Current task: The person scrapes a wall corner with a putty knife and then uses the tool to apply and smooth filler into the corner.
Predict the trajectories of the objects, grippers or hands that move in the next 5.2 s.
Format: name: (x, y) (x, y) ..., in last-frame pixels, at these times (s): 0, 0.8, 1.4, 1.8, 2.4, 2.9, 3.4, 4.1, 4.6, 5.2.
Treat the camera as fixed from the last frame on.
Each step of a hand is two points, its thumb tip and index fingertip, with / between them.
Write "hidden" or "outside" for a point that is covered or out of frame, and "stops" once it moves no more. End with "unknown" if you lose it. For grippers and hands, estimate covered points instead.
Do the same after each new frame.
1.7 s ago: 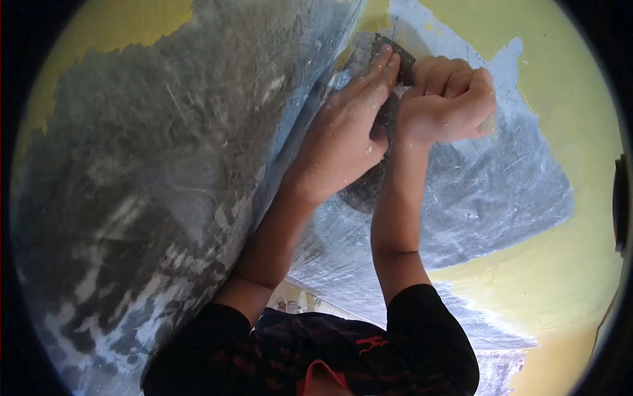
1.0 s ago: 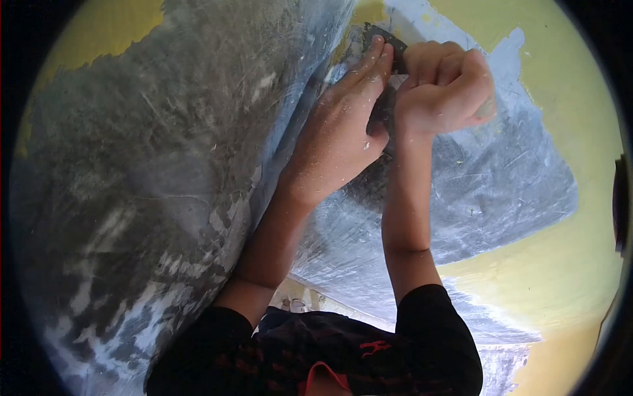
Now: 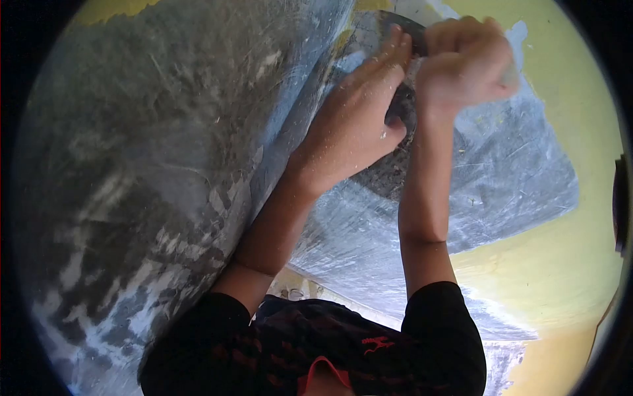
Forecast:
putty knife with wooden handle: (420, 40) (422, 37) (415, 31) (403, 28) (428, 5) outside outside outside outside outside
left hand: (398, 114)/(412, 38) (393, 108)/(401, 34) (397, 105)/(406, 38) (400, 105)/(406, 32) (416, 93)/(417, 24) (443, 61)/outside (451, 69)/outside (455, 88)/(426, 6) (458, 88)/(430, 5) (459, 91)/(433, 7)
right hand: (484, 22)/(469, 54) (484, 16)/(469, 51) (490, 10)/(471, 36) (478, 9)/(465, 42) unknown

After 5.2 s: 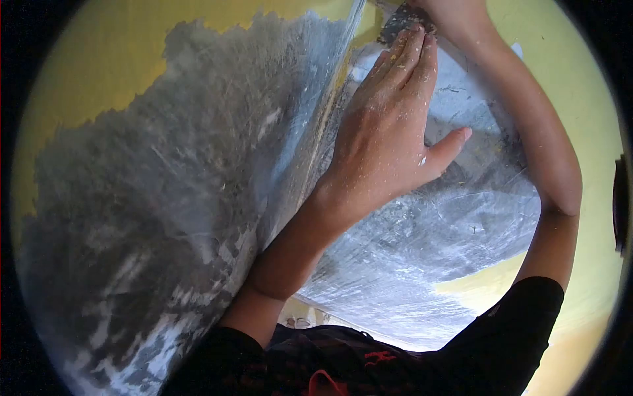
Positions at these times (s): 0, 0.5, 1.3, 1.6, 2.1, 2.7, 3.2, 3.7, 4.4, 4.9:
putty knife with wooden handle: (415, 15) (425, 14) (429, 15) (429, 17) (439, 10) (417, 20) (413, 22) (413, 26) (428, 14) (430, 15)
left hand: (457, 128)/(428, 42) (451, 131)/(423, 50) (453, 131)/(421, 49) (453, 132)/(421, 51) (435, 118)/(409, 56) (410, 122)/(392, 73) (417, 154)/(399, 88) (422, 169)/(400, 87) unknown

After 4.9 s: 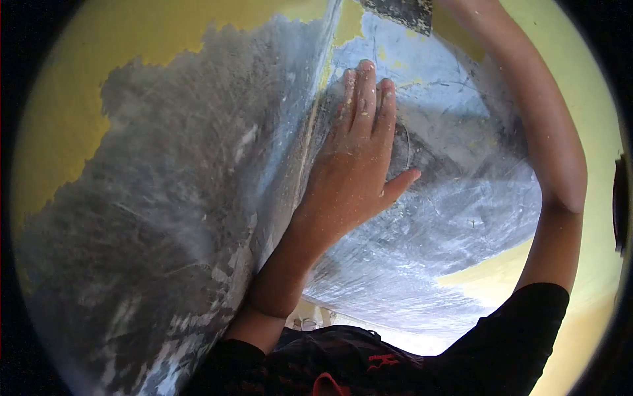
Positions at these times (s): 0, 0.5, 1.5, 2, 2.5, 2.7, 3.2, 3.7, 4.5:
putty knife with wooden handle: (413, 6) outside outside (404, 1) outside outside outside (413, 7) (407, 6)
left hand: (415, 170)/(389, 85) (415, 169)/(387, 85) (428, 169)/(419, 104) (429, 169)/(419, 103) unknown

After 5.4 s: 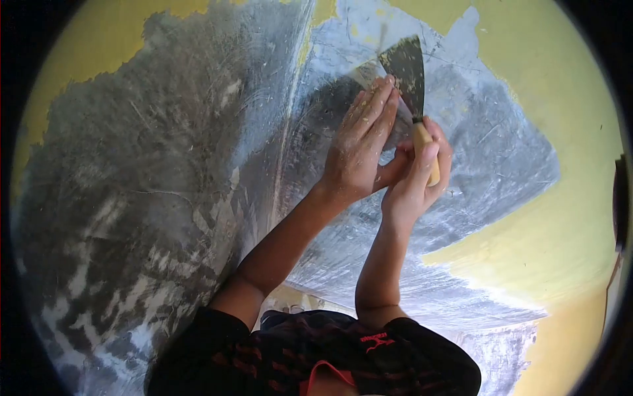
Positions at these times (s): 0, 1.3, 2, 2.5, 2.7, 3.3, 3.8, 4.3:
putty knife with wooden handle: (413, 104) (365, 124) (332, 82) (326, 73) (327, 75) (333, 55) (334, 60) (339, 65)
left hand: (402, 145)/(397, 92) (331, 152)/(326, 129) (329, 97)/(339, 120) (318, 77)/(336, 113) (318, 82)/(335, 111) (331, 53)/(341, 85) (332, 58)/(342, 94) (337, 66)/(346, 103)
right hand: (427, 142)/(419, 124) (359, 139)/(338, 136) (365, 90)/(347, 73) (349, 71)/(331, 56) (348, 71)/(330, 60) (356, 52)/(341, 37) (358, 59)/(349, 47) (363, 67)/(359, 57)

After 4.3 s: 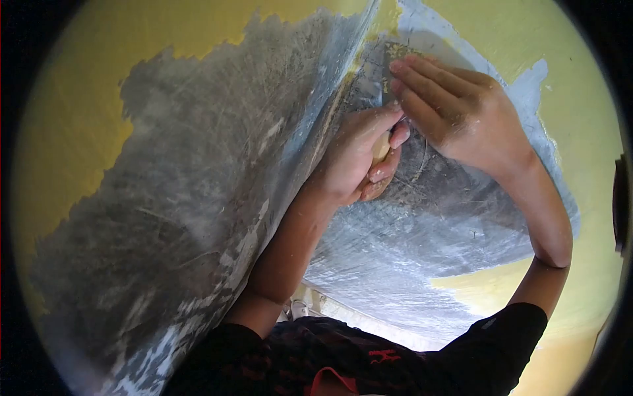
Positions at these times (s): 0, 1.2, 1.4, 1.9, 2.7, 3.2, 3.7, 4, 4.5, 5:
putty knife with wooden handle: (394, 97) (404, 84) (403, 80) (401, 73) (411, 69) (409, 72) (408, 59) (407, 55) (404, 50) (396, 88)
left hand: (391, 98)/(394, 143) (412, 86)/(411, 129) (410, 82)/(409, 125) (406, 71)/(404, 116) (421, 68)/(415, 112) (420, 71)/(412, 112) (415, 57)/(408, 99) (416, 65)/(410, 103) (408, 52)/(406, 86) (393, 80)/(404, 125)
right hand: (419, 104)/(418, 92) (432, 91)/(422, 70) (431, 89)/(421, 65) (431, 81)/(430, 65) (440, 81)/(432, 53) (434, 83)/(433, 56) (432, 75)/(430, 45) (431, 72)/(430, 45) (430, 67)/(433, 43) (419, 93)/(420, 75)

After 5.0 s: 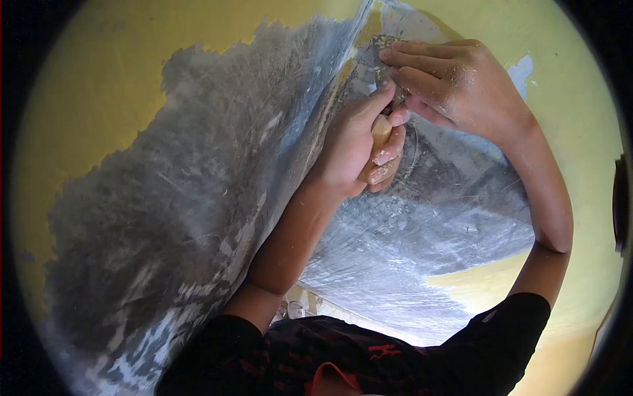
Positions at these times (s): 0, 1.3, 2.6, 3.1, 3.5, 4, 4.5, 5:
putty knife with wooden handle: (387, 87) (394, 58) (395, 59) (400, 71) (381, 89) (372, 94) (380, 77) (379, 89)
left hand: (383, 79)/(394, 120) (393, 56)/(397, 96) (391, 49)/(387, 88) (396, 63)/(402, 98) (371, 82)/(376, 120) (353, 83)/(366, 114) (367, 60)/(381, 94) (356, 72)/(374, 111)
right hand: (408, 91)/(408, 74) (422, 68)/(421, 53) (424, 68)/(418, 50) (430, 85)/(415, 59) (397, 103)/(405, 86) (393, 102)/(401, 94) (416, 77)/(417, 68) (415, 92)/(418, 85)

